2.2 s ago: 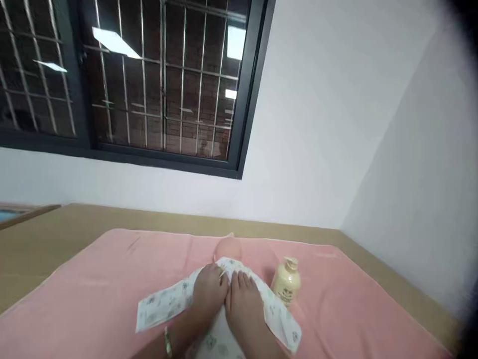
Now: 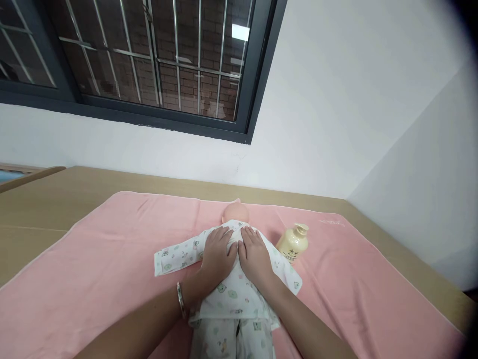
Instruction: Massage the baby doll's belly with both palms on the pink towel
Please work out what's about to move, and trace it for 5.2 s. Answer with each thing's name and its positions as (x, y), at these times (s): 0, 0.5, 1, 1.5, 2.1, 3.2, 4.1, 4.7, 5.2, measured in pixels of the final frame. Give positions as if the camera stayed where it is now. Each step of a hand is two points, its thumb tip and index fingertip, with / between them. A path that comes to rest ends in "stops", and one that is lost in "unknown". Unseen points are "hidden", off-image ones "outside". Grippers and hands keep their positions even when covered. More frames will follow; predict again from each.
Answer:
left hand: (232, 242)/(234, 233) (233, 242)/(237, 231) (232, 242)/(236, 231) (232, 242)/(235, 231) (232, 242)/(233, 228) (226, 240)/(228, 227) (279, 214)/(288, 218) (250, 234)/(260, 232) (232, 222)/(251, 220)
right hand: (242, 242)/(241, 229) (242, 242)/(238, 228) (242, 243)/(240, 228) (242, 243)/(240, 228) (241, 243)/(241, 227) (236, 252)/(233, 234) (294, 242)/(291, 224) (260, 250)/(261, 225) outside/(215, 284)

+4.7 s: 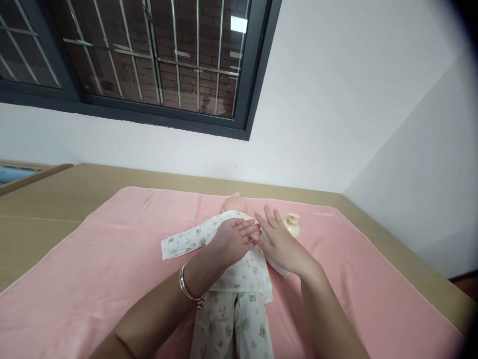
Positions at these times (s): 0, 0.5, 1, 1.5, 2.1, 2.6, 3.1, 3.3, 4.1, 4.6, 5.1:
left hand: (245, 221)/(254, 219) (228, 210)/(246, 208) unknown
right hand: (254, 234)/(256, 214) (204, 313)/(213, 254) (238, 256)/(236, 225) (207, 325)/(197, 279) (222, 280)/(221, 241) (229, 243)/(220, 231) (233, 246)/(222, 231) (233, 236)/(224, 226) (240, 242)/(238, 229) (240, 230)/(240, 218) (237, 235)/(235, 228)

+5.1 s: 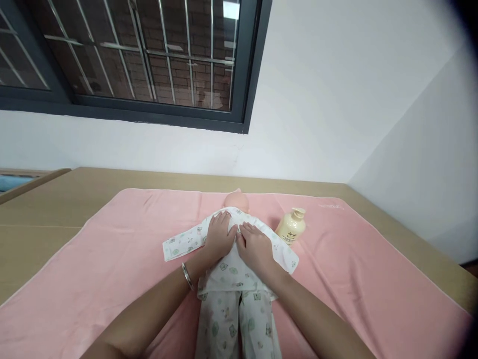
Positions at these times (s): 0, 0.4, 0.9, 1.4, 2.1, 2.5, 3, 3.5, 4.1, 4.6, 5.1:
left hand: (233, 226)/(232, 215) (231, 226)/(231, 215) (231, 232)/(233, 221) (231, 224)/(231, 213) (233, 225)/(232, 215) (233, 226)/(232, 215) (234, 229)/(232, 219) (231, 235)/(233, 220) (230, 227)/(227, 214) (230, 229)/(230, 216) (231, 238)/(234, 223)
right hand: (240, 234)/(238, 227) (238, 230)/(240, 215) (240, 238)/(241, 223) (242, 230)/(240, 219) (240, 237)/(242, 228) (243, 228)/(243, 216) (242, 235)/(240, 224) (247, 225)/(249, 215) (239, 241)/(242, 226) (241, 228)/(241, 216) (246, 230)/(242, 216)

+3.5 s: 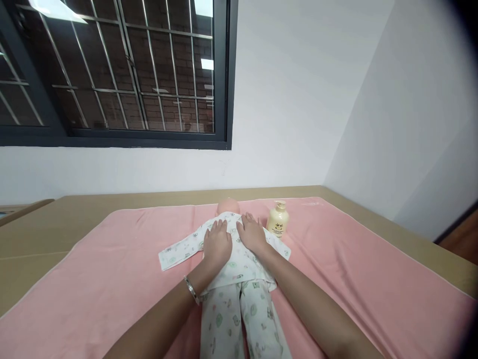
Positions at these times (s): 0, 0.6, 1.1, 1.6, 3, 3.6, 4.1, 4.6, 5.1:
left hand: (226, 234)/(227, 221) (224, 228)/(220, 217) (224, 229)/(223, 219) (226, 237)/(227, 223) (225, 236)/(227, 223) (222, 230)/(223, 221) (219, 230)/(221, 219) (240, 242)/(237, 226) (255, 194)/(266, 198)
right hand: (239, 223)/(240, 216) (233, 237)/(235, 225) (234, 227)/(233, 217) (239, 227)/(235, 217) (236, 232)/(237, 221) (240, 224)/(240, 213) (230, 233)/(228, 219) (261, 212)/(250, 199) (282, 210)/(273, 203)

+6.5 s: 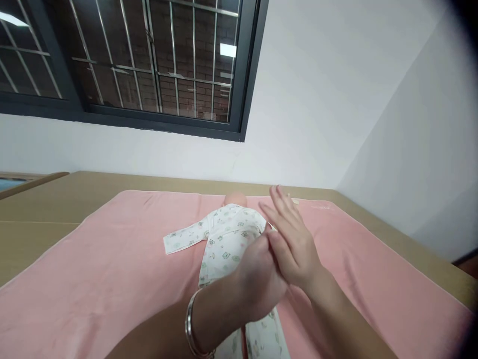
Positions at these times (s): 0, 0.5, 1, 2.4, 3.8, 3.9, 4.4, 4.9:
left hand: (275, 223)/(284, 212) (237, 209)/(253, 204) (244, 203)/(264, 200) (225, 211)/(230, 209) (229, 215)/(228, 211) (229, 215)/(228, 213) (228, 220)/(230, 214) (229, 223)/(234, 222)
right hand: (271, 230)/(259, 201) (229, 313)/(206, 274) (255, 235)/(252, 204) (235, 228)/(238, 215) (238, 231)/(238, 221) (238, 229)/(237, 219) (237, 222)/(239, 211) (241, 222)/(240, 213)

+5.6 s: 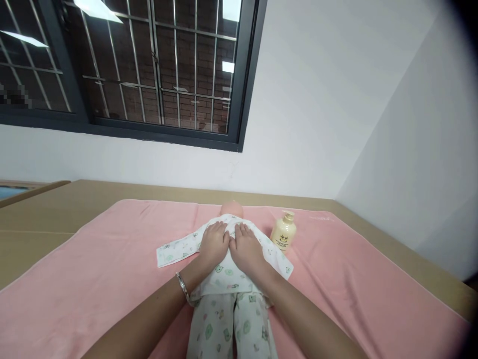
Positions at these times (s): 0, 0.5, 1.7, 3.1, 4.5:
right hand: (233, 236)/(236, 224) (233, 237)/(236, 227) (233, 237)/(235, 222) (234, 239)/(235, 231) (232, 241)/(233, 240)

